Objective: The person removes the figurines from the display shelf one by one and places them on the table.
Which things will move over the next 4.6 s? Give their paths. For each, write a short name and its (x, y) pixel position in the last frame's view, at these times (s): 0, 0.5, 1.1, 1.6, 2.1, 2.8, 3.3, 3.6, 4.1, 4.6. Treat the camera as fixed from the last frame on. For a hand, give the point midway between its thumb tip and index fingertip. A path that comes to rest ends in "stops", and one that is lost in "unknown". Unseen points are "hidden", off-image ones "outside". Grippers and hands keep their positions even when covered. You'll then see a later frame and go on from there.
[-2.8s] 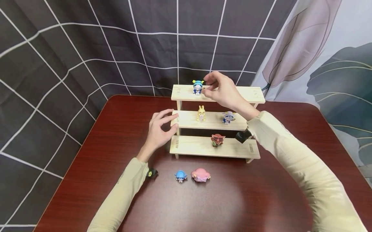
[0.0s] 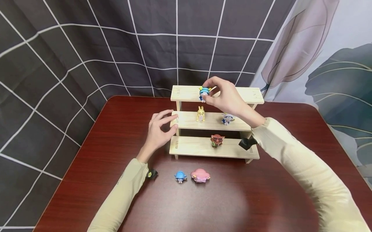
figurine with teal hat: (204, 94) (208, 98) (213, 105) (217, 114) (221, 123) (224, 134) (228, 139) (229, 143) (230, 150) (228, 157)
right hand: (206, 92) (210, 96) (215, 104) (218, 113) (223, 123) (227, 133) (230, 139) (231, 143) (232, 150) (230, 158)

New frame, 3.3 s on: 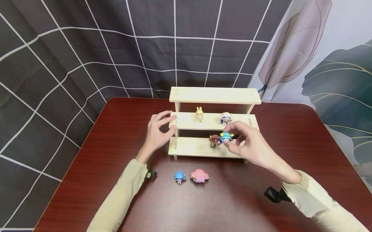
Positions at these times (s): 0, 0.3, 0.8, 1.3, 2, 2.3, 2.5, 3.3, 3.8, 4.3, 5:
figurine with teal hat: (225, 139) (226, 143) (228, 149) (226, 157) (222, 166) (220, 169) (219, 171) (217, 176) stops
right hand: (227, 139) (228, 143) (229, 150) (228, 157) (224, 167) (223, 170) (222, 173) (220, 178) stops

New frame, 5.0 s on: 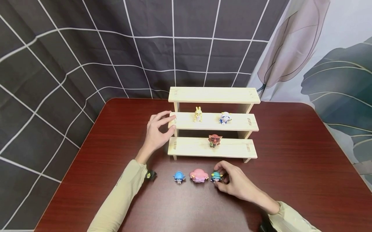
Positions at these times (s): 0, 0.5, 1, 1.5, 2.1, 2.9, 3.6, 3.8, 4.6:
white and blue figurine: (225, 118) (225, 118) (225, 118) (225, 118) (225, 118) (225, 118) (225, 118) (226, 118) (232, 123)
right hand: (218, 179) (225, 173) (236, 161) (241, 136) (238, 122) (232, 117) (229, 117) (229, 117) (235, 122)

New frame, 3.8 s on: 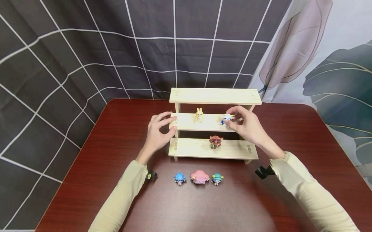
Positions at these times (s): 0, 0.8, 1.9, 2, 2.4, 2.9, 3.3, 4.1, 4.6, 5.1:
white and blue figurine: (227, 119) (233, 124) (239, 141) (239, 142) (240, 152) (240, 158) (238, 165) (233, 174) (231, 176) (231, 177)
right hand: (231, 118) (236, 124) (242, 141) (243, 143) (245, 152) (245, 159) (243, 166) (237, 175) (235, 178) (235, 179)

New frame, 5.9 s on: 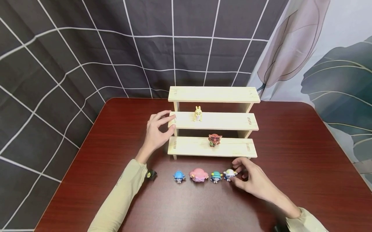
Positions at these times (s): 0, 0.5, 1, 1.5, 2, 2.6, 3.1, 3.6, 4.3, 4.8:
right hand: (235, 173) (242, 165) (243, 145) (234, 126) (219, 116) (208, 112) (204, 112) (202, 112) (202, 113) (207, 114)

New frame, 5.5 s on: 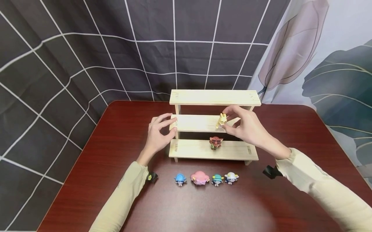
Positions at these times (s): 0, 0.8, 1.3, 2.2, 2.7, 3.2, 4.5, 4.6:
yellow rabbit figurine: (222, 121) (243, 141) (248, 155) (249, 170) (247, 173) stops
right hand: (227, 121) (249, 143) (254, 157) (255, 171) (253, 175) (251, 176) (255, 171) (257, 169)

